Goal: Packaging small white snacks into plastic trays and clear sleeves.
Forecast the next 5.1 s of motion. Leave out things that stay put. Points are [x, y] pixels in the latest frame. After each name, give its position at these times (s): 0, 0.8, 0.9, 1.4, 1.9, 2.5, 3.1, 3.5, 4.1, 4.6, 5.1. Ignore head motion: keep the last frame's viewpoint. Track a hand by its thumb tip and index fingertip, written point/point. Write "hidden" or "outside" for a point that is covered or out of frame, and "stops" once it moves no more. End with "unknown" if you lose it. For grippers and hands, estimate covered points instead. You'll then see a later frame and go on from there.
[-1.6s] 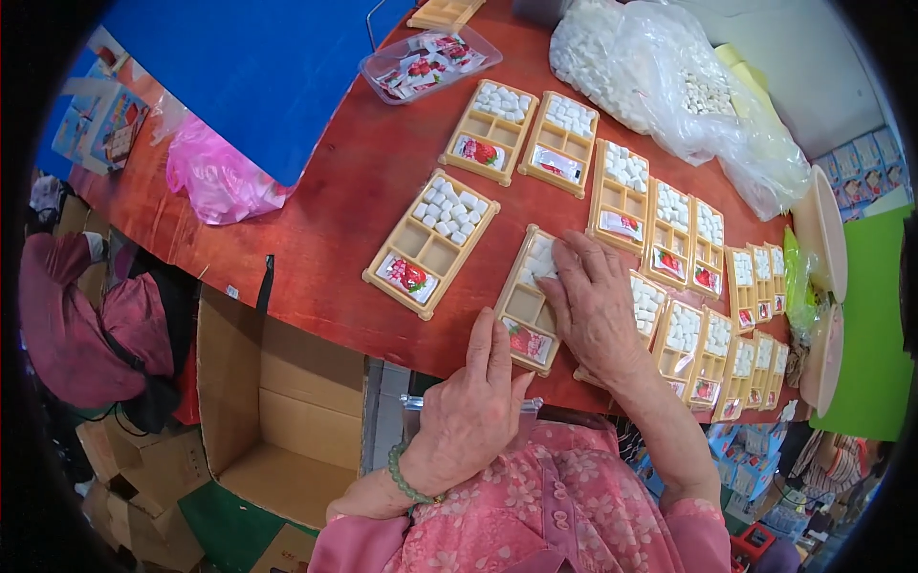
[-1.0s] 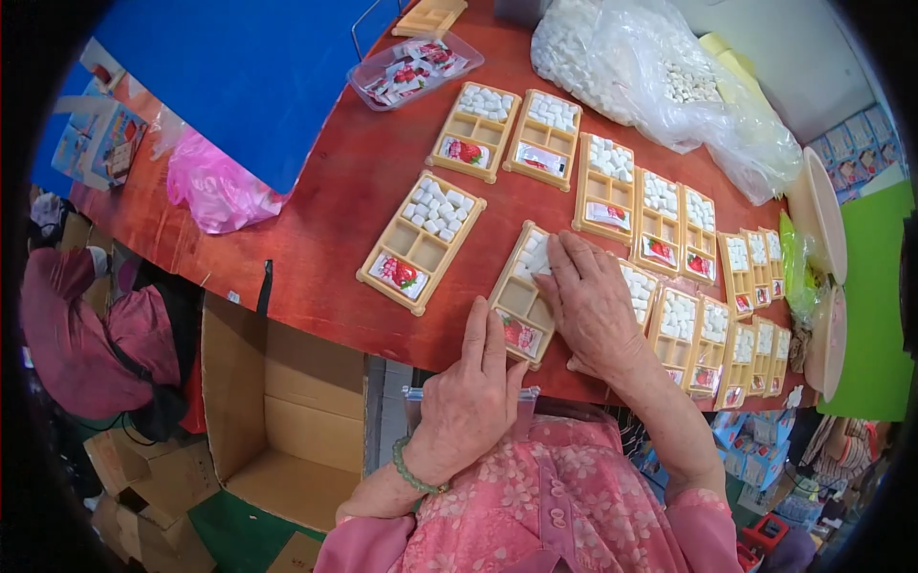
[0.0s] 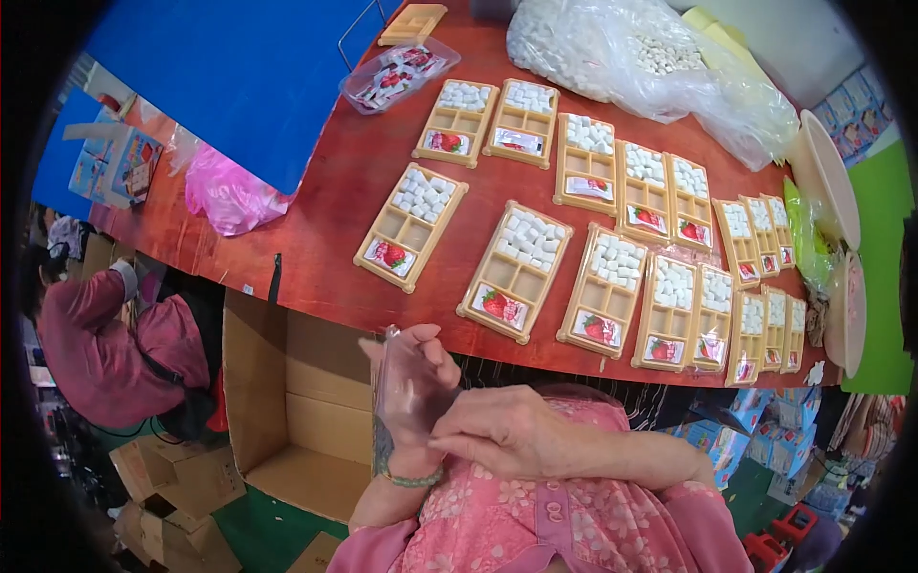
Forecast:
stack of clear plastic lids: [406, 390] [470, 376] [476, 363] [476, 361] [449, 353] [411, 351] [310, 278] [311, 264] [336, 260] [358, 264] [337, 267]
clear plastic lid: hidden hidden hidden hidden [462, 350] [461, 326] [422, 225] [413, 218] [422, 222] [426, 223] [415, 226]
left hand: [366, 344]/[432, 330] [445, 422]/[496, 312] [443, 407]/[504, 308] [475, 402]/[502, 304] [480, 394]/[466, 318] [442, 398]/[419, 303] [324, 284]/[319, 223] [317, 252]/[325, 215] [349, 258]/[353, 219] [375, 270]/[372, 211] [351, 275]/[354, 224]
right hand: [445, 449]/[444, 435] [483, 415]/[476, 420] [490, 404]/[480, 412] [498, 397]/[490, 396] [504, 377]/[497, 375] [487, 343]/[492, 317] [431, 220]/[475, 165] [425, 211]/[468, 161] [435, 217]/[472, 164] [438, 225]/[464, 190] [415, 240]/[431, 185]

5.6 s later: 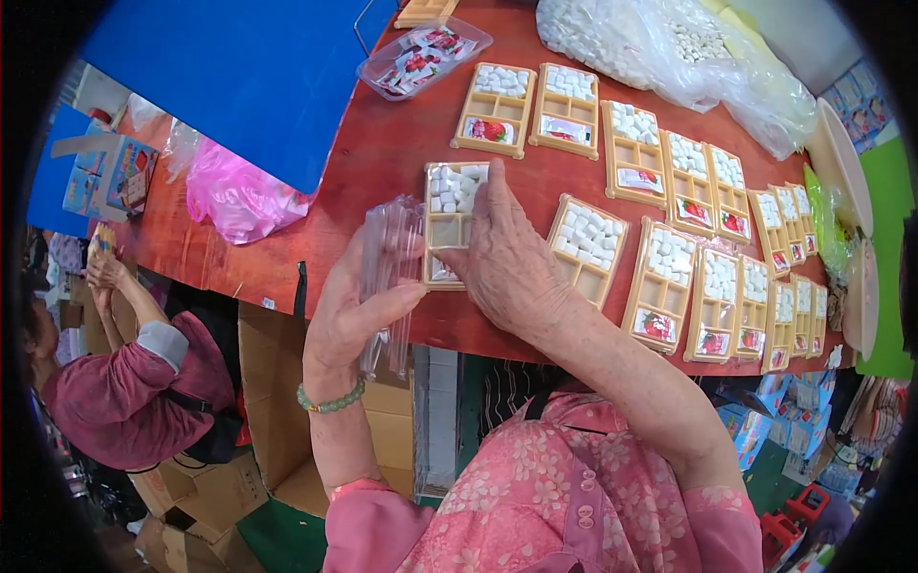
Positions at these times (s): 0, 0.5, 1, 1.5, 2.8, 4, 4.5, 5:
stack of clear plastic lids: [390, 284] [412, 280] [429, 277] [380, 285] [477, 197] [606, 200] [714, 274] [675, 255]
beige tray of white snacks: [456, 225] [460, 224] [464, 230] [435, 233] hidden hidden [438, 235] [438, 235]
clear plastic lid: [456, 225] [461, 224] [465, 229] [436, 233] hidden hidden [438, 235] [438, 235]
left hand: [416, 292]/[409, 222] [443, 297]/[417, 211] [455, 302]/[425, 212] [420, 314]/[357, 216] [527, 199]/[483, 128] [639, 231]/[615, 143] [727, 344]/[716, 232] [700, 334]/[672, 197]
right hand: [447, 252]/[487, 184] [455, 259]/[490, 209] [488, 253]/[501, 216] [447, 254]/[466, 222] [533, 164]/[522, 171] [844, 408]/[805, 416] [764, 349]/[761, 348] [709, 300]/[698, 292]

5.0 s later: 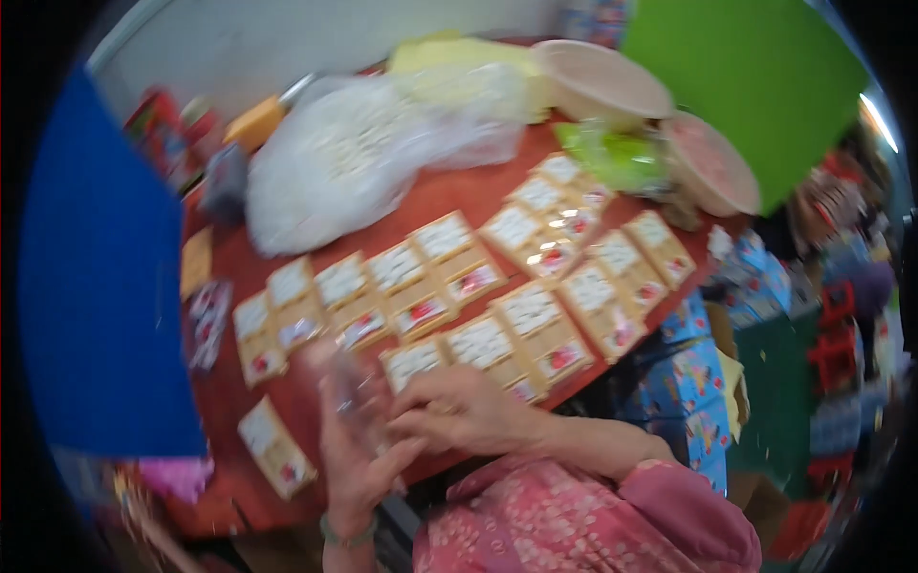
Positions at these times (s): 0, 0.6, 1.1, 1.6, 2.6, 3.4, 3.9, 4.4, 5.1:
stack of clear plastic lids: [359, 408] [330, 435] [222, 401] [216, 389] [205, 387] [222, 393] [210, 377] [241, 346] [271, 332]
beige tray of white snacks: [258, 338] [258, 338] [258, 338] [258, 338] [257, 344] [251, 348] [235, 354] stops
clear plastic lid: hidden [339, 430] [259, 339] [260, 337] [261, 343] [252, 348] [235, 354] stops
clear plastic lid: hidden hidden hidden hidden hidden hidden hidden [254, 315] [292, 303]
left hand: [421, 444]/[344, 359] [361, 445]/[309, 366] [235, 404]/[228, 368] [225, 383]/[219, 363] [212, 381]/[215, 362] [242, 397]/[230, 354] [230, 379]/[211, 345] [260, 331]/[243, 311] [285, 330]/[279, 302]
right hand: [399, 423]/[396, 418] [354, 423]/[357, 413] [261, 324]/[270, 284] [259, 322]/[274, 304] [264, 329]/[270, 308] [250, 357]/[255, 321] [218, 360]/[238, 353] [255, 300]/[259, 285] [303, 286]/[310, 268]

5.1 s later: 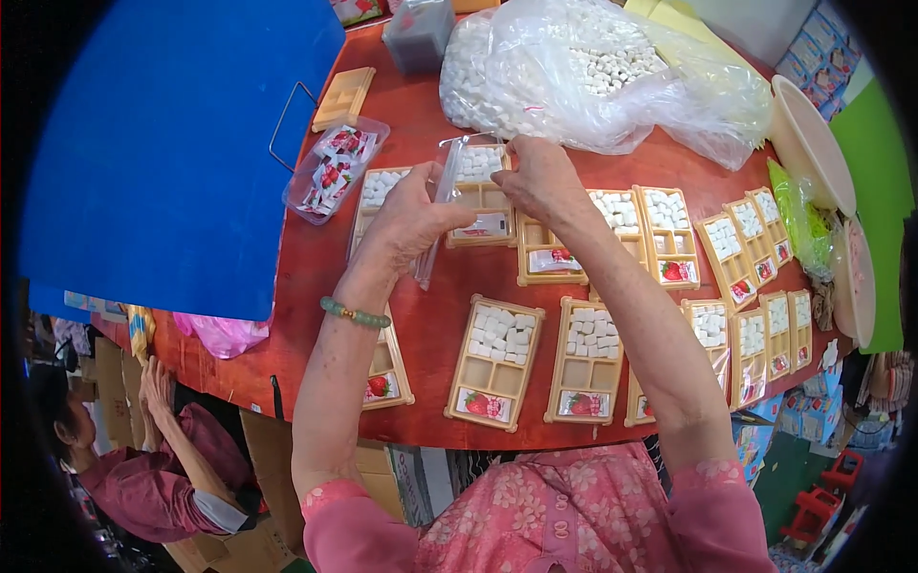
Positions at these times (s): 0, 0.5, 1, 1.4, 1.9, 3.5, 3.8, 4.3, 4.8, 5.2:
stack of clear plastic lids: [442, 208] [448, 212] [458, 219] [455, 215] [399, 266] [554, 171] [563, 174] [554, 176] [556, 189] [546, 192]
beige tray of white snacks: [480, 195] [482, 195] [480, 195] [471, 191] [450, 218] [441, 217] stops
clear plastic lid: [479, 188] [483, 193] [480, 195] [470, 190] [446, 217] stops
left hand: [469, 215]/[464, 179] [466, 221]/[459, 181] [471, 236]/[458, 182] [468, 235]/[459, 182] [439, 250]/[417, 204] [594, 186]/[586, 125] [599, 178]/[599, 128] [586, 178]/[597, 141] [575, 166]/[604, 160] [559, 148]/[601, 153]
right hand: [499, 175]/[511, 159] [507, 180]/[511, 168] [496, 191]/[489, 181] [481, 195]/[474, 180] [452, 220]/[466, 214] [564, 115]/[563, 138] [591, 124]/[571, 139] [585, 140]/[560, 141] [595, 141]/[570, 141] [592, 150]/[569, 148]

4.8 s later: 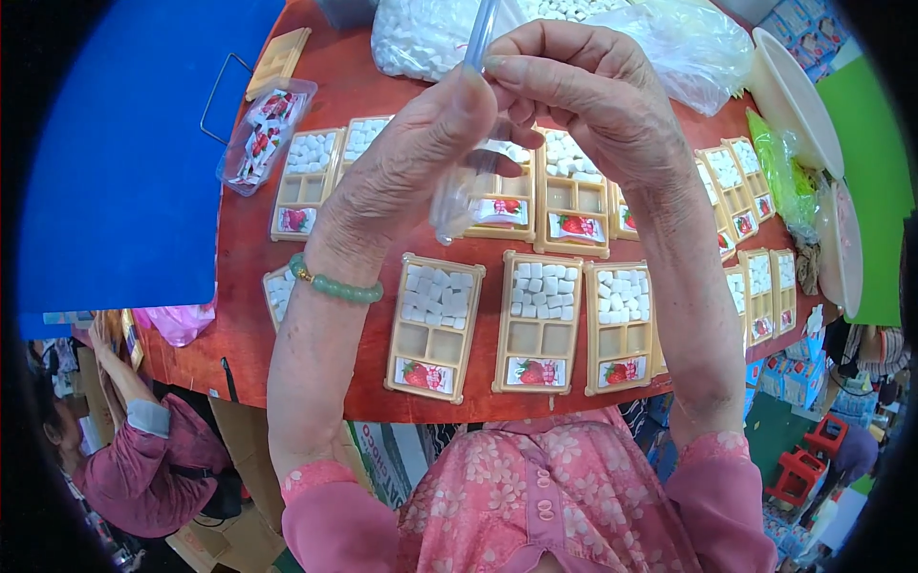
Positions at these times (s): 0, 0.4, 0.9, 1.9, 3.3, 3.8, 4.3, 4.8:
stack of clear plastic lids: [468, 122] [462, 128] [470, 131] [503, 161] [501, 181] [502, 183] [444, 174] [462, 176]
clear plastic lid: hidden hidden hidden hidden hidden [522, 184] [504, 167] [502, 168]
left hand: [473, 84]/[539, 88] [470, 73]/[532, 80] [470, 90]/[523, 82] [554, 184]/[500, 74] [545, 229]/[484, 87] [548, 215]/[478, 88] [483, 187]/[455, 106] [486, 193]/[451, 125]
right hand: [515, 61]/[489, 66] [516, 73]/[490, 76] [522, 96]/[504, 103] [529, 129]/[532, 152] [591, 219]/[597, 221] [540, 166]/[538, 177] [539, 149]/[552, 136] [528, 145]/[543, 135]

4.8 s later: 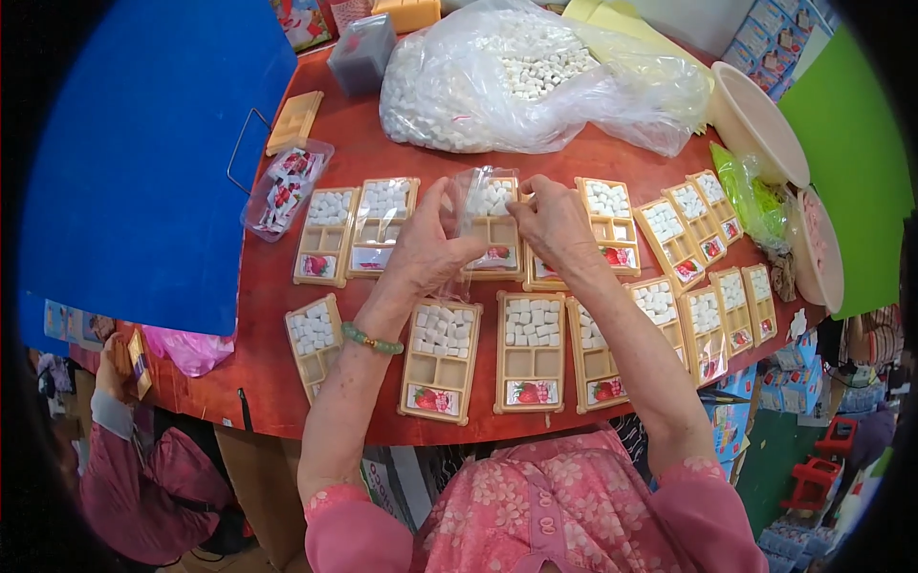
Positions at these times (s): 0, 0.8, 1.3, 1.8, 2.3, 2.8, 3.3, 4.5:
stack of clear plastic lids: [459, 229] [471, 228] [468, 218] [461, 213] [462, 218] [479, 228] [469, 230] [371, 299]
clear plastic lid: [492, 222] [493, 229] [490, 222] [489, 222] [490, 221] [488, 228] [484, 224] [472, 228]
left hand: [480, 243]/[448, 186] [486, 256]/[462, 188] [482, 231]/[477, 193] [481, 222]/[466, 175] [482, 230]/[463, 173] [487, 262]/[464, 192] [484, 253]/[448, 185] [406, 327]/[382, 237]
right hand: [513, 201]/[526, 191] [515, 203]/[517, 201] [509, 195]/[515, 191] [507, 185]/[503, 174] [507, 182]/[502, 173] [503, 178]/[504, 171] [512, 179]/[506, 169] [474, 228]/[492, 179]

